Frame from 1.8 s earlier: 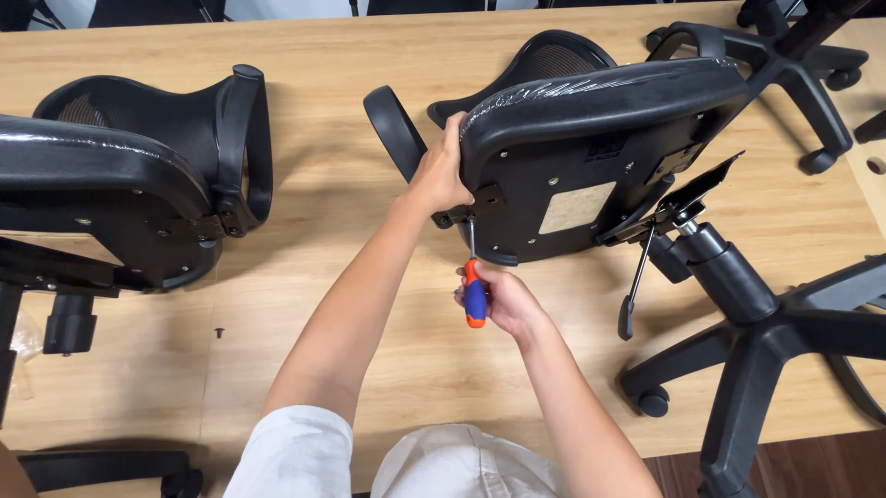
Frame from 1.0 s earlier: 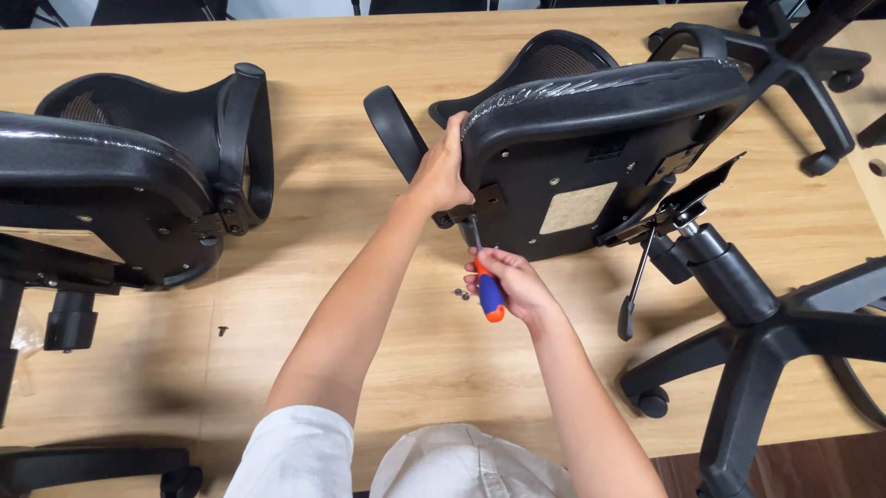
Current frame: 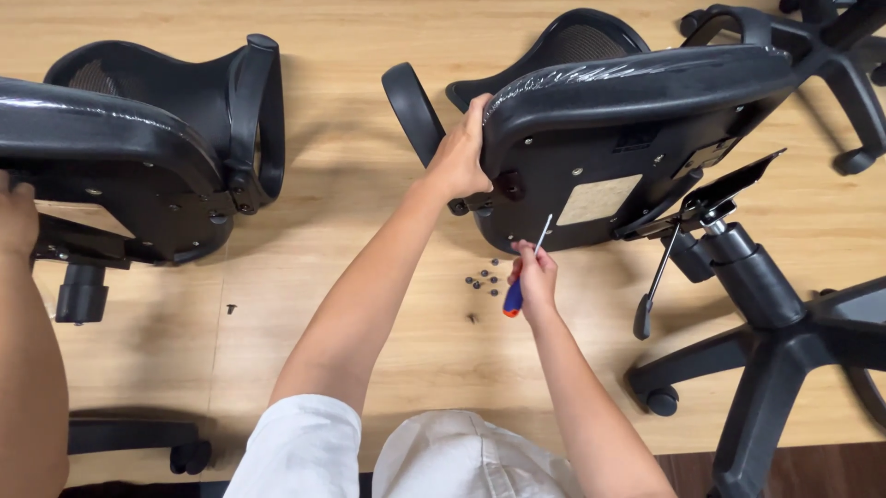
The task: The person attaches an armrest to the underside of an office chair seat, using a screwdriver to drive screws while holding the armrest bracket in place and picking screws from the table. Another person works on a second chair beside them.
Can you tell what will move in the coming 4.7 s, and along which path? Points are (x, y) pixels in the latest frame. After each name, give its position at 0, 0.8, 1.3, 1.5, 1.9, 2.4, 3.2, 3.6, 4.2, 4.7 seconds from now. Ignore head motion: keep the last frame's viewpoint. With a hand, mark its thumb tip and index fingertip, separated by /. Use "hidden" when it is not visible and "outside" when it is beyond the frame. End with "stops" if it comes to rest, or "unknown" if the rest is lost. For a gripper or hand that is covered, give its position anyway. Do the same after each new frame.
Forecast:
orange and blue screwdriver: (521, 281) (504, 329) (521, 287) (530, 288) (553, 307) (551, 318) stops
black loop armrest with bracket: (422, 127) (420, 125) (419, 123) (418, 122) (417, 123) (415, 123) (411, 174) (407, 196) (413, 217) (417, 220)
small black screw: (472, 318) (492, 339) (511, 288) stops
left hand: (491, 190)/(490, 94) (492, 187)/(492, 91) (490, 187)/(491, 93) (489, 188)/(489, 91) (487, 186)/(489, 89) (481, 184)/(487, 89) (439, 211)/(447, 194) (427, 253)/(434, 242) (437, 288)/(446, 275) (449, 289)/(452, 275)
right hand: (523, 241)/(514, 245) (492, 341)/(499, 333) (511, 295)/(515, 289) (516, 293)/(525, 283) (545, 306)/(553, 292) (536, 166)/(541, 104) (577, 117)/(554, 52) (560, 120)/(537, 53) (548, 122)/(524, 58) (548, 125)/(523, 58)

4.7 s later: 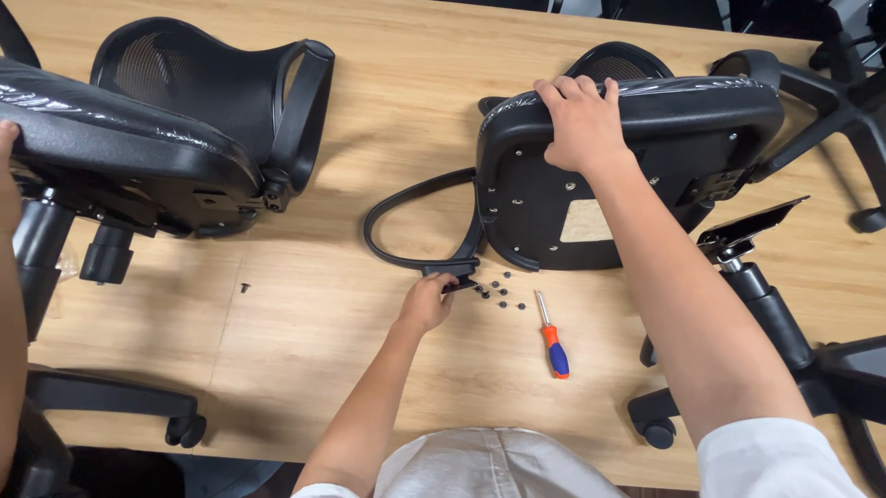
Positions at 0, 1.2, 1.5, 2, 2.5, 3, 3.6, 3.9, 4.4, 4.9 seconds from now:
orange and blue screwdriver: (552, 339) (552, 339) (552, 339) (552, 339) (552, 339) (549, 337) (545, 331) (530, 311) (490, 307) (493, 291)
black loop armrest with bracket: (426, 228) (424, 232) (422, 235) (429, 238) (423, 235) (419, 233) (417, 230) (419, 233) (412, 238) (412, 241)
left hand: (449, 298)/(454, 285) (452, 295)/(454, 286) (446, 296)/(449, 283) (449, 303)/(451, 272) (449, 298)/(448, 289) (436, 288)/(440, 283) (433, 269)/(429, 266) (430, 256)/(422, 257) (424, 229)/(418, 231) (425, 224)/(416, 234)
right hand: (559, 149)/(540, 84) (592, 174)/(591, 110) (593, 179)/(592, 115) (594, 182)/(597, 125) (530, 306)/(535, 289) (547, 352)/(560, 334) (545, 343)/(549, 331) (527, 317)/(529, 314) (488, 296)/(471, 303) (493, 281)/(484, 286)

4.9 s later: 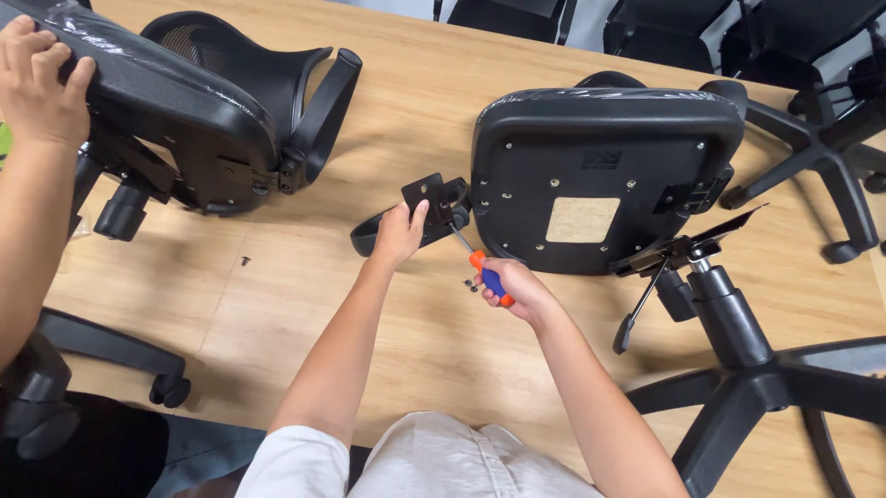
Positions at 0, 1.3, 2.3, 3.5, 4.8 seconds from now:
orange and blue screwdriver: (485, 270) (488, 257) (500, 260) stops
left hand: (426, 202)/(417, 214) (432, 208)/(426, 213) (439, 206)/(439, 219) (455, 213)/(448, 224) (466, 207)/(452, 227)
right hand: (486, 260)/(477, 265) (493, 242)/(477, 248) (492, 245)/(483, 270) (491, 259)/(512, 267) (486, 259)/(509, 265)

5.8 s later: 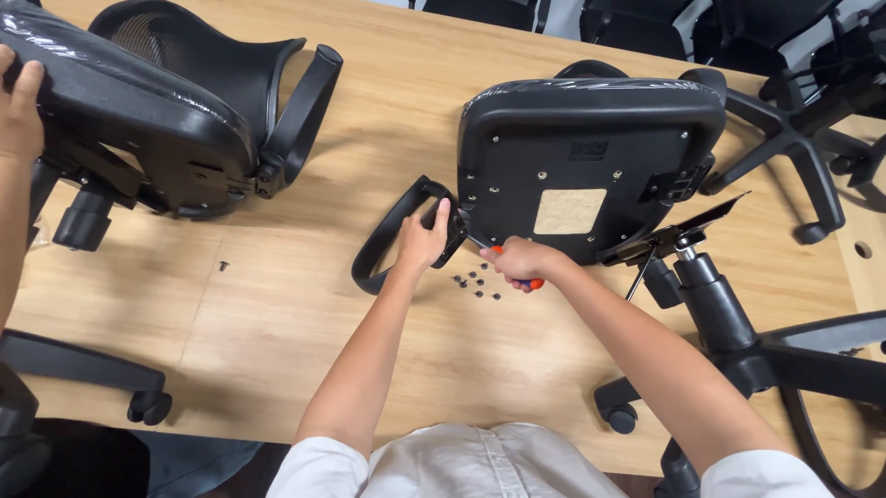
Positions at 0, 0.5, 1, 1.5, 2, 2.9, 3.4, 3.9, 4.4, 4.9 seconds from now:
orange and blue screwdriver: (503, 259) (499, 257) (508, 253) (501, 213) (495, 198) (497, 188) (495, 187) (494, 177) (489, 179) (486, 178)
black loop armrest with bracket: (408, 232) (402, 233) (407, 234) (410, 233) (416, 229) (427, 233) stops
left hand: (448, 202)/(431, 222) (454, 198)/(436, 216) (445, 195)/(435, 220) (433, 185)/(428, 208) (417, 179)/(420, 193) (416, 182)/(427, 191) (412, 180)/(426, 190) (406, 181)/(422, 189) stops
right hand: (478, 248)/(499, 276) (501, 261)/(507, 257) (505, 243)/(498, 256) (506, 196)/(522, 190) (508, 204)/(516, 167) (514, 171)/(522, 157) (514, 171)/(525, 159) (498, 178)/(520, 136) (495, 173)/(508, 143) (497, 166)/(501, 137)

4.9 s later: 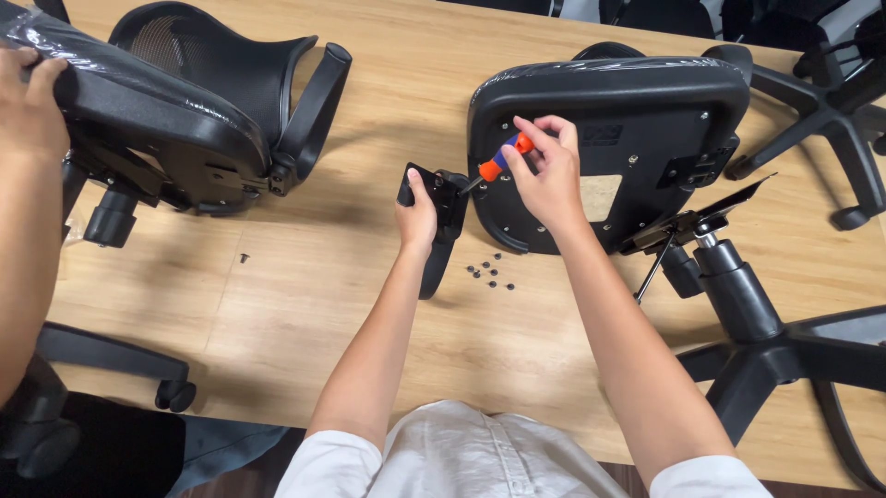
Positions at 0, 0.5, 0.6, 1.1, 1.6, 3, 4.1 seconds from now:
right hand: (509, 149)/(514, 119) (526, 155)/(522, 126) (510, 154)/(519, 128) (502, 150)/(509, 126) (512, 152)/(521, 125) stops

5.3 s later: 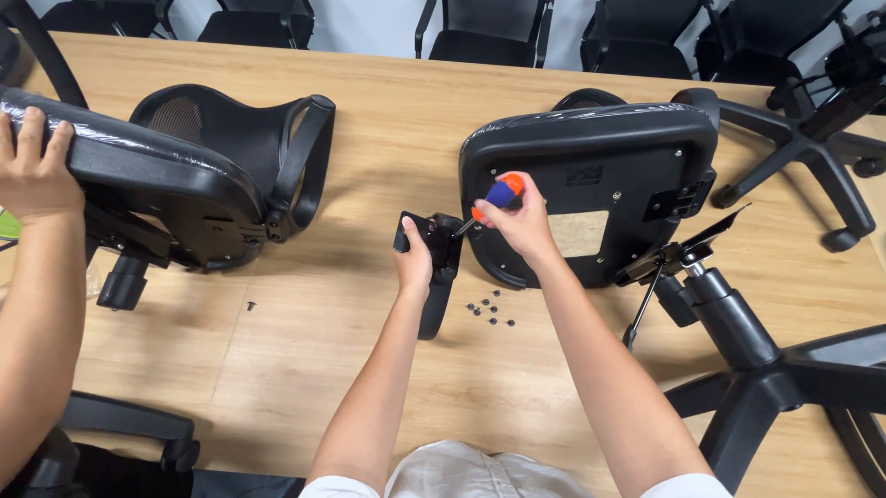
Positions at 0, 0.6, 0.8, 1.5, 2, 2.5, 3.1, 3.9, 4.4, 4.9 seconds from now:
orange and blue screwdriver: (490, 205) (490, 209) (494, 209) (495, 204) (500, 208) (500, 212) (477, 231) (523, 270) (538, 313) (516, 301)
right hand: (484, 204)/(495, 180) (488, 206)/(494, 188) (482, 191)/(496, 191) (486, 201)/(509, 180) (486, 207)/(504, 211) (491, 216)/(498, 190) (455, 242)/(473, 226) (497, 271)/(501, 268) (520, 299)/(522, 300) (513, 312)/(517, 302)

